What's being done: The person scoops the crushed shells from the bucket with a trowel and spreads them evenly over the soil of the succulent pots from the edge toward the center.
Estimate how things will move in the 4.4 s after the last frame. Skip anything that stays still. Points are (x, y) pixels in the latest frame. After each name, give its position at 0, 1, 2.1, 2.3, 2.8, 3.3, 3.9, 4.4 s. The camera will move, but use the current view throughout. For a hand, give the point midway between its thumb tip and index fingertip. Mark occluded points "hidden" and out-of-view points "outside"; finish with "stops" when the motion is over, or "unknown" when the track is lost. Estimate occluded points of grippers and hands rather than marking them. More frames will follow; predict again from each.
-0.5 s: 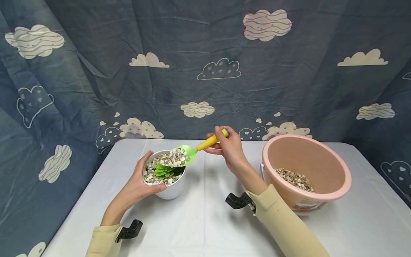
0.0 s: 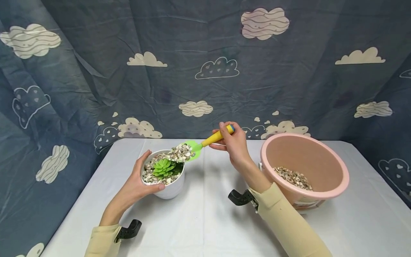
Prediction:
right hand: (226, 125) (227, 123) (218, 123) (217, 124) (216, 126) (216, 129) (223, 128) (220, 129)

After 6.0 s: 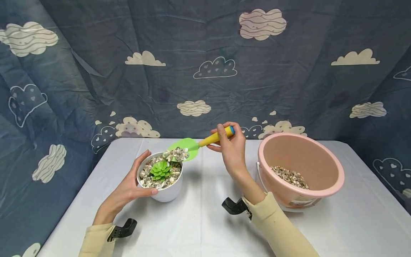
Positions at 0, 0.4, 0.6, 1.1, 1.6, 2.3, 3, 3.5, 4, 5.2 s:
green trowel with yellow handle: (195, 146) (189, 150) (187, 152) (181, 152) (180, 152) (186, 149) (200, 144) (229, 141) (259, 139) (307, 141)
right hand: (225, 126) (218, 128) (215, 130) (210, 130) (209, 131) (219, 131) (238, 132) (270, 129) (302, 125) (342, 112)

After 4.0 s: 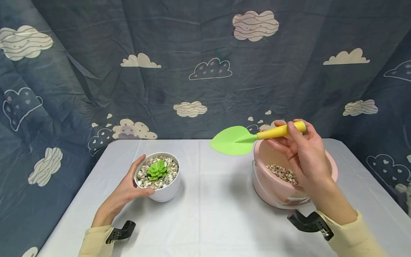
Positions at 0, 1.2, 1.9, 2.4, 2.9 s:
green trowel with yellow handle: (254, 137) (301, 139) (289, 168) (288, 169) (284, 168)
right hand: (295, 123) (333, 109) (295, 137) (298, 139) (296, 136)

